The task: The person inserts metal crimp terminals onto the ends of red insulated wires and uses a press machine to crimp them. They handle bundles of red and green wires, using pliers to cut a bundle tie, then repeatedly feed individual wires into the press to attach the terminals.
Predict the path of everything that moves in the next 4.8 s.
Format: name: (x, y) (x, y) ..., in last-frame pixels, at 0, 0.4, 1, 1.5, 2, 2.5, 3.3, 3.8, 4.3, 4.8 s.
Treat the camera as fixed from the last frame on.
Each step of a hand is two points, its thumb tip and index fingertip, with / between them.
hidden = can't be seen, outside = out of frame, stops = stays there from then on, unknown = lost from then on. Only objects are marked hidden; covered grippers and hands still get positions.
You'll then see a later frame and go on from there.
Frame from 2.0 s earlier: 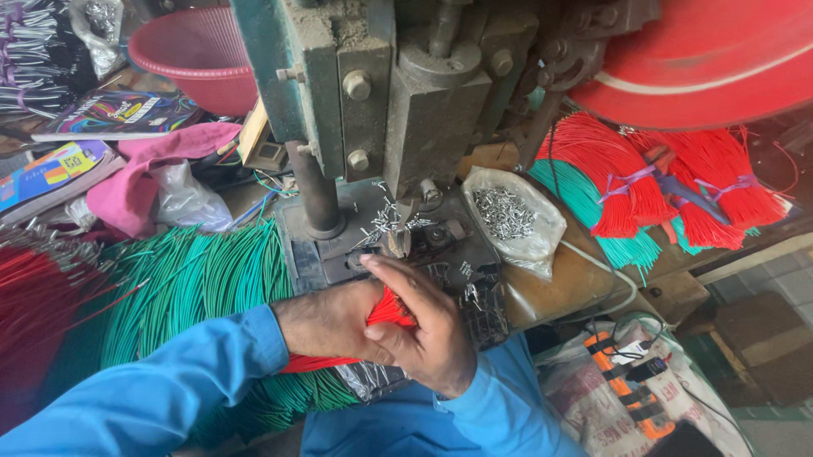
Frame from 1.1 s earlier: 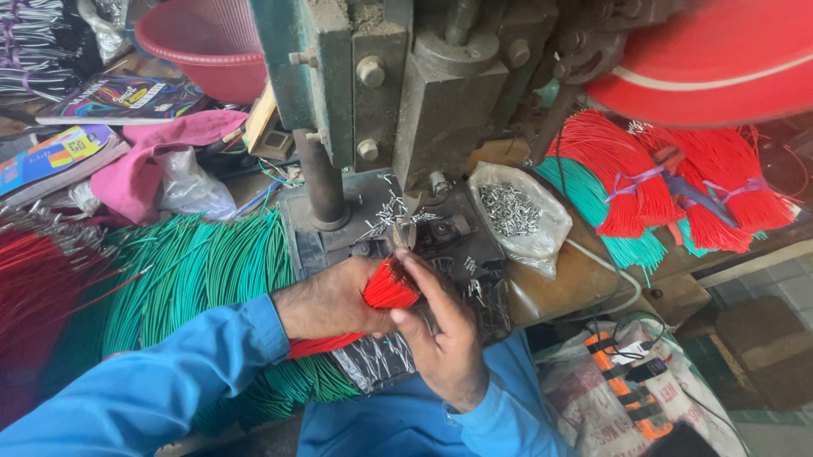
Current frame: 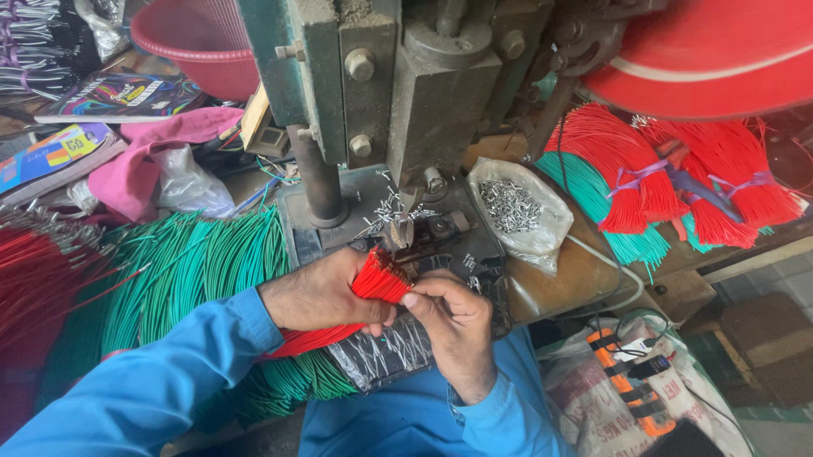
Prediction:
bundle of red wires: (366, 292) (376, 294) (370, 307) (360, 273) (362, 281) (364, 281) (329, 288) (341, 282) (342, 287) (345, 266)
plastic bag of metal terminals: (517, 211) (517, 211) (517, 211) (517, 211) (515, 206) (508, 201) stops
handful of small metal terminals: hidden hidden hidden hidden hidden hidden hidden (536, 204) (458, 276) (454, 277)
left hand: (394, 317)/(402, 311) (397, 326)/(408, 295) (391, 331)/(397, 309) (384, 294)/(380, 284) (385, 292)/(379, 272) (386, 293)/(379, 272) (369, 267)/(377, 264) (384, 277)/(381, 270) (383, 279)/(386, 267) (387, 239)/(391, 232)
right hand: (408, 299)/(408, 294) (412, 298)/(407, 295) (361, 316)/(375, 260) (481, 217)/(471, 202) (471, 142)/(461, 134) (527, 210)/(514, 192) (511, 216)/(500, 202) (536, 201)/(530, 194) (471, 286)/(459, 275) (479, 280)/(474, 270)

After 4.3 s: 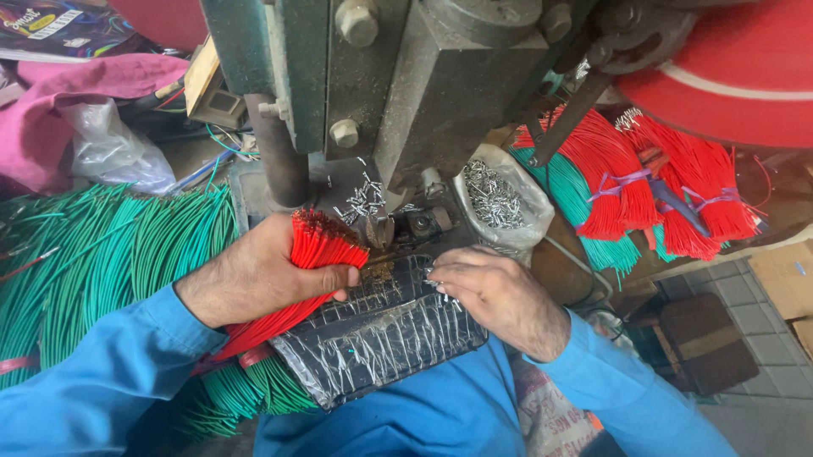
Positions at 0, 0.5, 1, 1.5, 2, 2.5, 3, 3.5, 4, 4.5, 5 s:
bundle of red wires: (305, 286) (310, 262) (303, 264) (313, 266) (315, 266) (314, 270) (311, 269) (314, 266) stops
left hand: (353, 279)/(357, 265) (359, 234)/(364, 226) (362, 238)/(365, 234) (362, 239)/(368, 233) (363, 235)/(374, 225) (369, 233)/(373, 223) (365, 232)/(373, 223) (365, 237)/(372, 229) (368, 231)/(374, 221) stops
right hand: (447, 288)/(434, 276) (456, 282)/(452, 271) (444, 273)/(444, 263) (420, 264)/(419, 257) (412, 220)/(409, 212) (406, 222)/(403, 219) (405, 223)/(399, 216) (431, 268)/(423, 259) (427, 221)/(420, 211) (406, 220)/(403, 213) (405, 223)/(400, 215)

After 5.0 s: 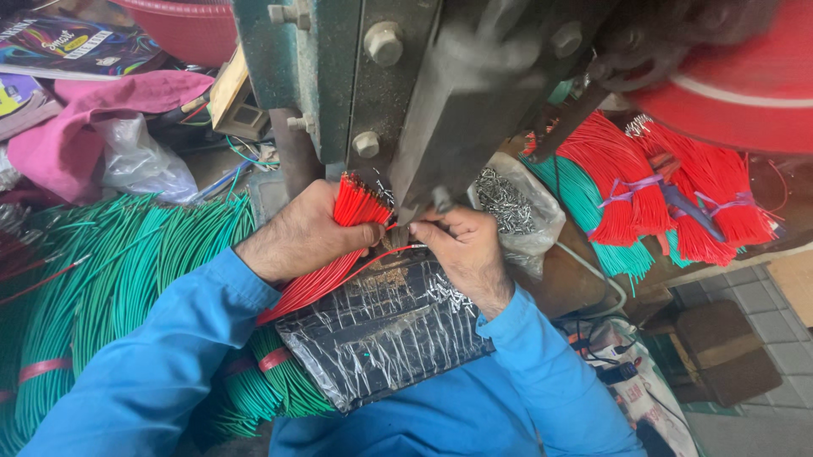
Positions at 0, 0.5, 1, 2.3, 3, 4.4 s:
right hand: (417, 229)/(412, 222) (443, 252)/(434, 242) (450, 262)/(448, 253) (437, 251)/(430, 245) (445, 230)/(436, 224) (444, 262)/(438, 253)

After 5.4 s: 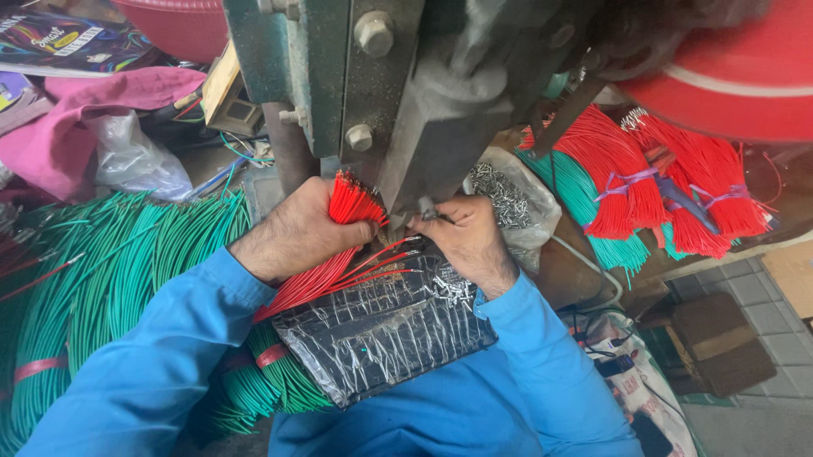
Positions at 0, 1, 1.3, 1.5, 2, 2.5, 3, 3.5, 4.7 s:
right hand: (412, 221)/(412, 216) (473, 238)/(460, 225) (439, 221)/(434, 210) (418, 219)/(412, 213) (413, 224)/(411, 222) (463, 241)/(461, 237) (415, 219)/(411, 212) (411, 221)/(406, 213) (454, 260)/(453, 252)

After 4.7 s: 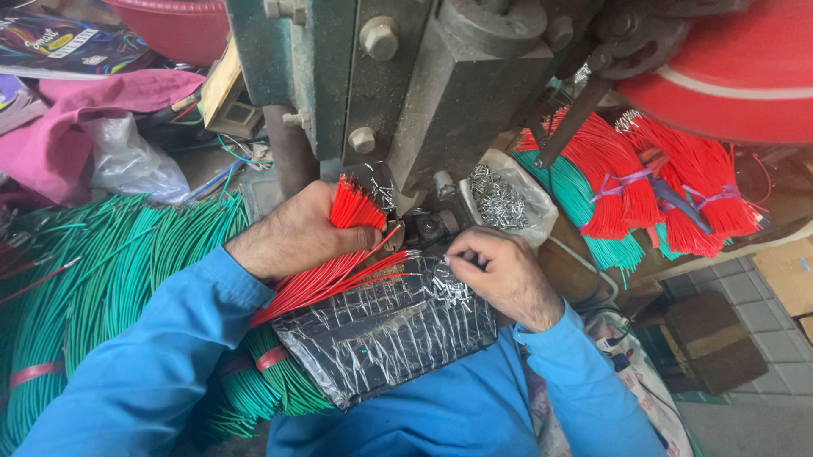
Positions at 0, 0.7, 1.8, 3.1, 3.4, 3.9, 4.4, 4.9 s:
right hand: (453, 261)/(451, 253) (413, 222)/(408, 216) (454, 244)/(451, 239) (444, 283)/(437, 268) (450, 273)/(449, 266) (424, 223)/(418, 210) (412, 223)/(407, 219) (411, 222)/(408, 216)

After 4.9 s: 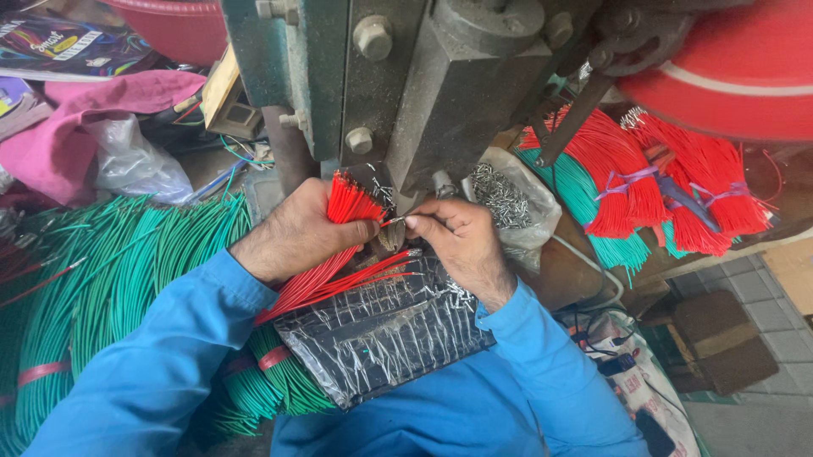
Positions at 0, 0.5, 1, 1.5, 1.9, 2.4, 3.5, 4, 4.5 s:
right hand: (414, 222)/(410, 215) (431, 208)/(430, 206) (422, 216)/(421, 209) (411, 222)/(408, 219) (451, 254)/(443, 244) (451, 224)/(447, 215) (417, 216)/(411, 210) (458, 266)/(453, 256) (442, 222)/(433, 213)

